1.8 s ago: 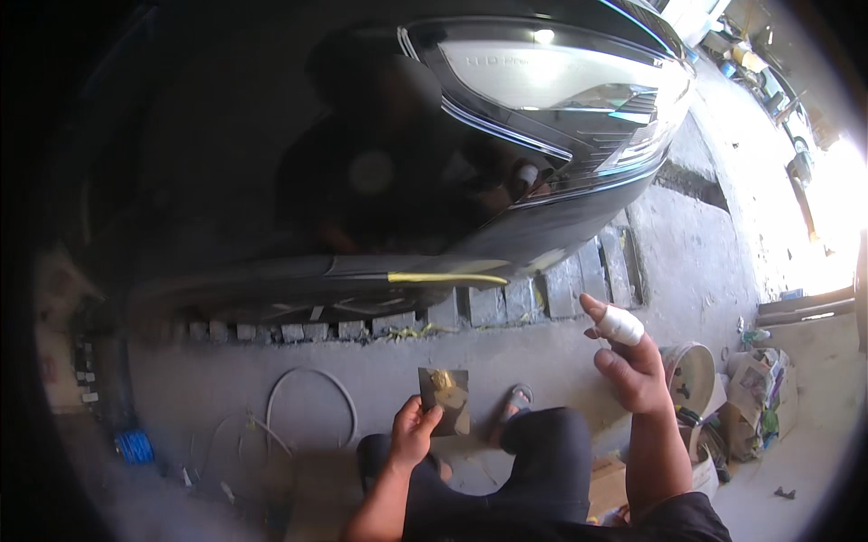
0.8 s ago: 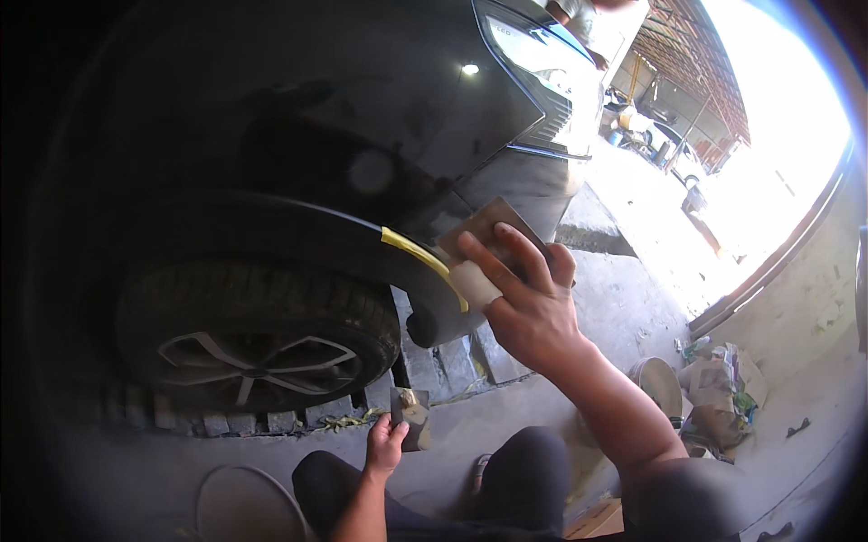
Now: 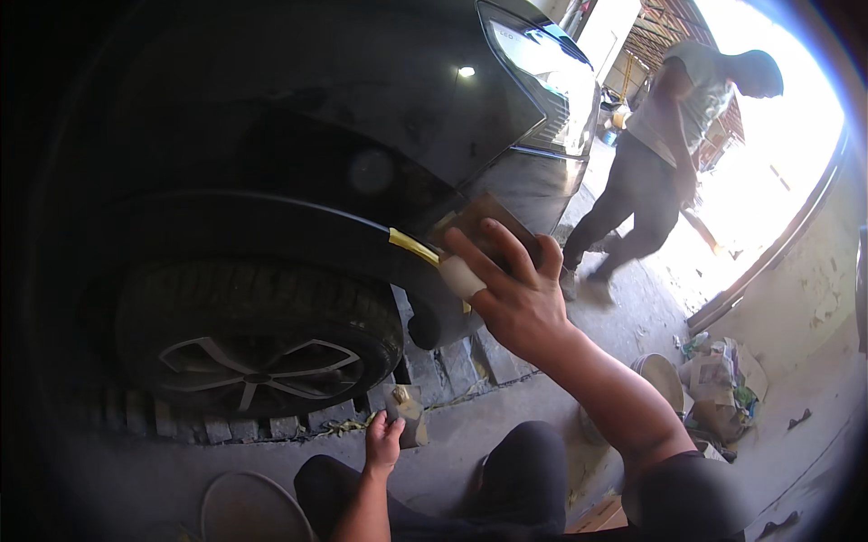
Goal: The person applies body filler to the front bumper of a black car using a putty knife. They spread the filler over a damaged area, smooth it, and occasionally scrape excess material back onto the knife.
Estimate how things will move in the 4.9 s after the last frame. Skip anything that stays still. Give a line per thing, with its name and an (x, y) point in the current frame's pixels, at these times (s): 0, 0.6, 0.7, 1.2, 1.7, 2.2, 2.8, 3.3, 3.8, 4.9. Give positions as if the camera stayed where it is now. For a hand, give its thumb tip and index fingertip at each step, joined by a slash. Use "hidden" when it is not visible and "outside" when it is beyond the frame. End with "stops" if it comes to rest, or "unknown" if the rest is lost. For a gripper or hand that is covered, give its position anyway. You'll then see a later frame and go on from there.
flat metal putty spreader: (488, 236) (485, 230) (484, 229) (493, 242) (490, 236) (503, 249) (495, 239) (498, 241) (511, 272) (518, 255)
right hand: (482, 302)/(469, 288) (477, 303)/(461, 286) (475, 301)/(457, 283) (481, 312)/(468, 302) (480, 306)/(459, 292) (493, 303)/(471, 287) (483, 302)/(462, 289) (492, 303)/(465, 287) (503, 314)/(476, 300) (501, 309)/(481, 290)

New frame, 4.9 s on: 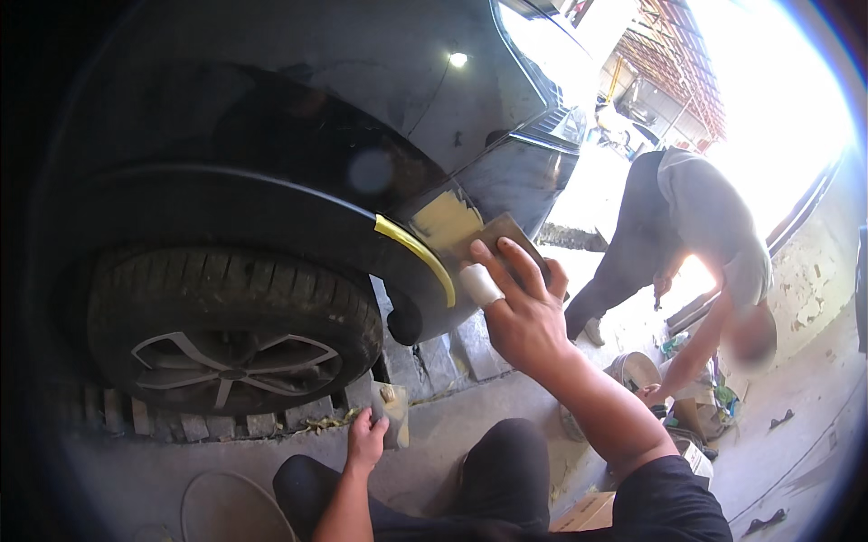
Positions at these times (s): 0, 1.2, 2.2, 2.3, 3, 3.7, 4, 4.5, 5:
flat metal putty spreader: (509, 249) (500, 234) (476, 216) (475, 220) (486, 240) (479, 224) (487, 241) (493, 290) (471, 364)
metal mixing plate with yellow body filler: (389, 413) (388, 412) (371, 386) (370, 386) (371, 386) (376, 387) (373, 387) (379, 387) (389, 387)
left hand: (386, 420)/(387, 413) (383, 418)/(384, 409) (364, 400)/(356, 375) (365, 399)/(357, 375) (366, 398)/(359, 378) (372, 399)/(364, 377) (368, 398)/(361, 378) (374, 398)/(366, 373) (383, 400)/(380, 373)
right hand: (490, 305)/(470, 284) (487, 299)/(466, 272) (478, 282)/(440, 256) (474, 283)/(439, 257) (472, 293)/(448, 270) (471, 292)/(445, 277) (471, 295)/(448, 277) (484, 341)/(466, 317) (489, 395)/(476, 362)

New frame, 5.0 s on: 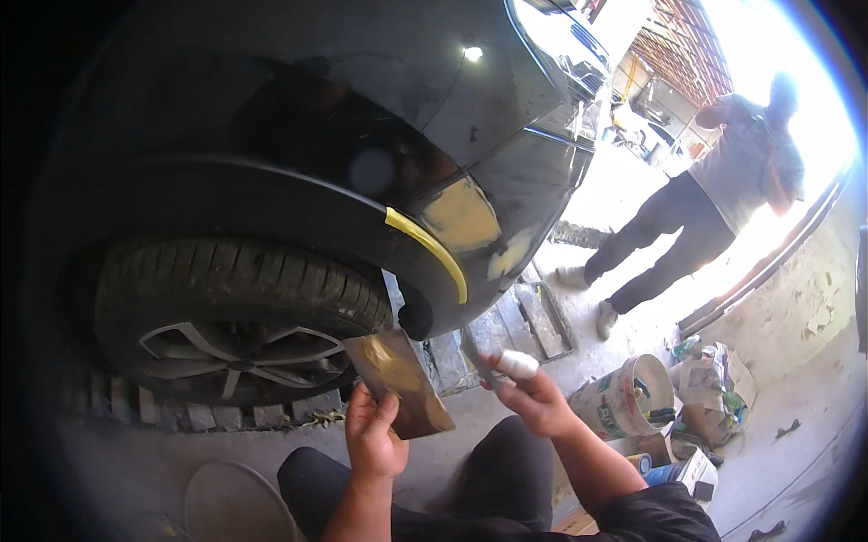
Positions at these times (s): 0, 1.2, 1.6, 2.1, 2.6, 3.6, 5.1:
flat metal putty spreader: (481, 362) (435, 401) (428, 402) (435, 409) (466, 392) (502, 240) (465, 356)
metal mixing plate with yellow body filler: (397, 383) (413, 429) (408, 429) (408, 434) (432, 425) (404, 427) (367, 349)
left hand: (391, 396)/(388, 369) (407, 441)/(412, 415) (401, 442)/(405, 415) (400, 447)/(406, 416) (419, 440)/(432, 404) (389, 435)/(392, 406) (366, 386)/(345, 345)
right hand: (498, 395)/(486, 360) (431, 226)/(517, 161) (445, 246)/(513, 195) (473, 310)/(513, 267) (505, 388)/(457, 350) (492, 281)/(498, 247) (478, 402)/(454, 391)

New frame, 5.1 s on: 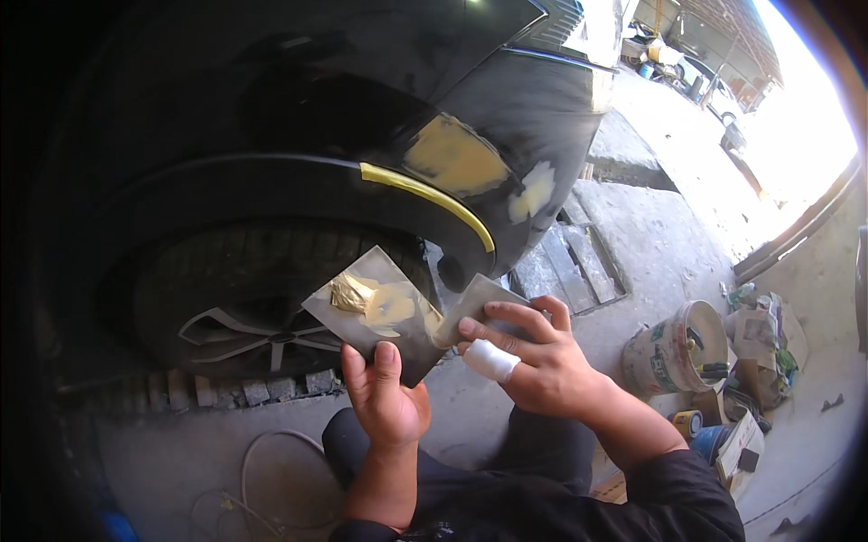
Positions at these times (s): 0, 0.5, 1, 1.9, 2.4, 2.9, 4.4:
flat metal putty spreader: (486, 312) (510, 150) (505, 140) (496, 146) (480, 350) (488, 151) (505, 164)
metal mixing plate with yellow body filler: (378, 312) (390, 348) (401, 353) (409, 351) (385, 341) (373, 355) (377, 363)
left hand: (379, 350)/(358, 310) (391, 374)/(369, 334) (401, 379)/(384, 339) (408, 374)/(395, 337) (376, 363)/(363, 324) (363, 375)/(349, 334) (367, 380)/(355, 342)
right hand: (503, 361)/(473, 351) (497, 224)/(480, 210) (488, 219)/(479, 216) (492, 226)/(456, 203) (495, 391)/(466, 361) (468, 216)/(467, 155) (475, 224)/(488, 180)

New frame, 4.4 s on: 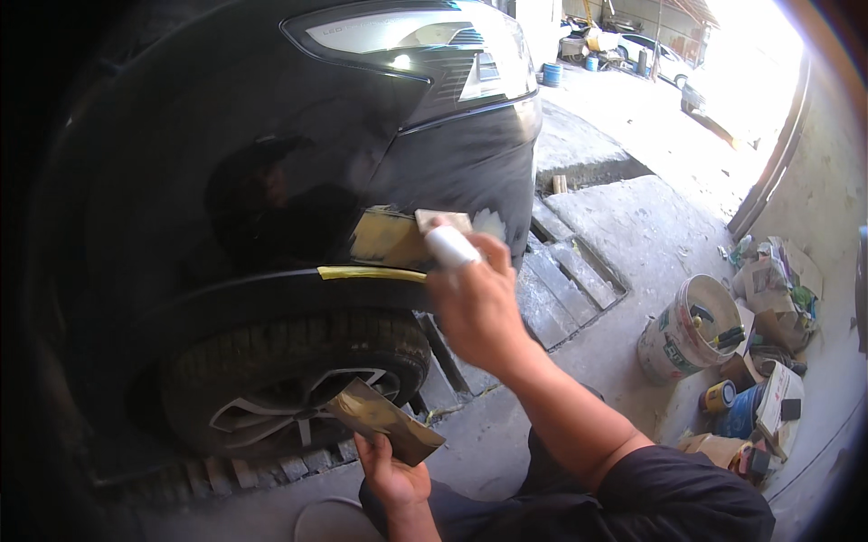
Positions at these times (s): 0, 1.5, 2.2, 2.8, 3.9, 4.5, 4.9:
flat metal putty spreader: (443, 228) (476, 361) (488, 313) (476, 245) (501, 255) (512, 276) (482, 244)
metal mixing plate with yellow body filler: (385, 421) (390, 365) (378, 376) (451, 421) stops
left hand: (380, 437)/(363, 407) (399, 394)/(378, 362) (401, 411)/(385, 387) (453, 435)/(450, 419) stops
right hand: (433, 287)/(432, 247) (494, 396)/(468, 387) (499, 355)/(479, 341) (483, 300)/(469, 297) (504, 295)/(481, 290) (514, 310)/(496, 302) (495, 301)/(481, 297)

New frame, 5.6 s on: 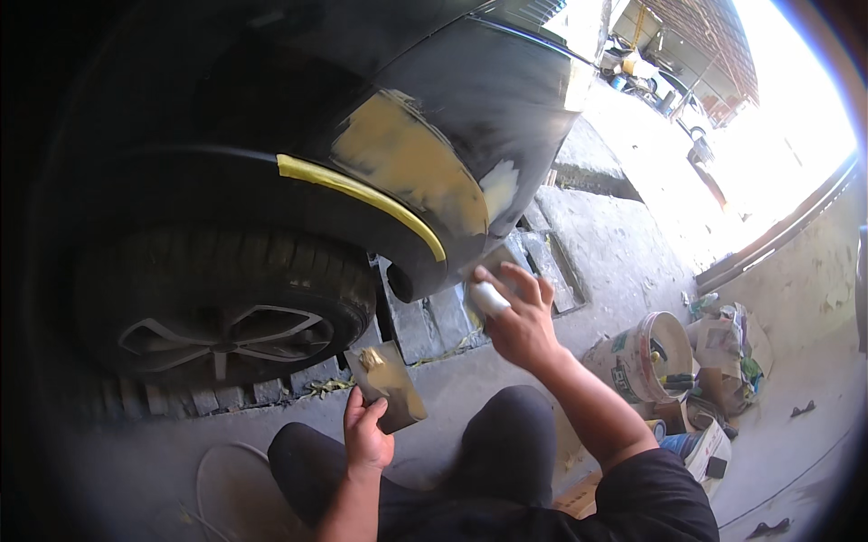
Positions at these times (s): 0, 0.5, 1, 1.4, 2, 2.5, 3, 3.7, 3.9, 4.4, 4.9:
flat metal putty spreader: (500, 275) (487, 270) (484, 214) (479, 194) (481, 260) (473, 257) (471, 253) (463, 303) (461, 381) (469, 327) (528, 196)
metal mixing plate with yellow body filler: (385, 385) (359, 354) (374, 372) (382, 375) (375, 370) (375, 368) (375, 368) (369, 348) (381, 340) (373, 320) (364, 350)
left hand: (383, 401)/(377, 371) (361, 381)/(345, 339) (373, 392)/(362, 356) (380, 396)/(369, 359) (373, 391)/(362, 355) (374, 392)/(360, 351) (374, 393)/(358, 346) (370, 378)/(356, 330) (377, 364)/(365, 315) (381, 354)/(360, 307) (367, 377)/(347, 333)
right hand: (493, 314)/(474, 295) (485, 318)/(463, 303) (476, 265)/(450, 246) (476, 270)/(449, 246) (472, 296)/(457, 277) (461, 290)/(451, 276) (457, 288)/(448, 269) (465, 352)/(464, 320) (478, 417)/(460, 383) (477, 377)/(462, 363) (515, 244)/(522, 208)

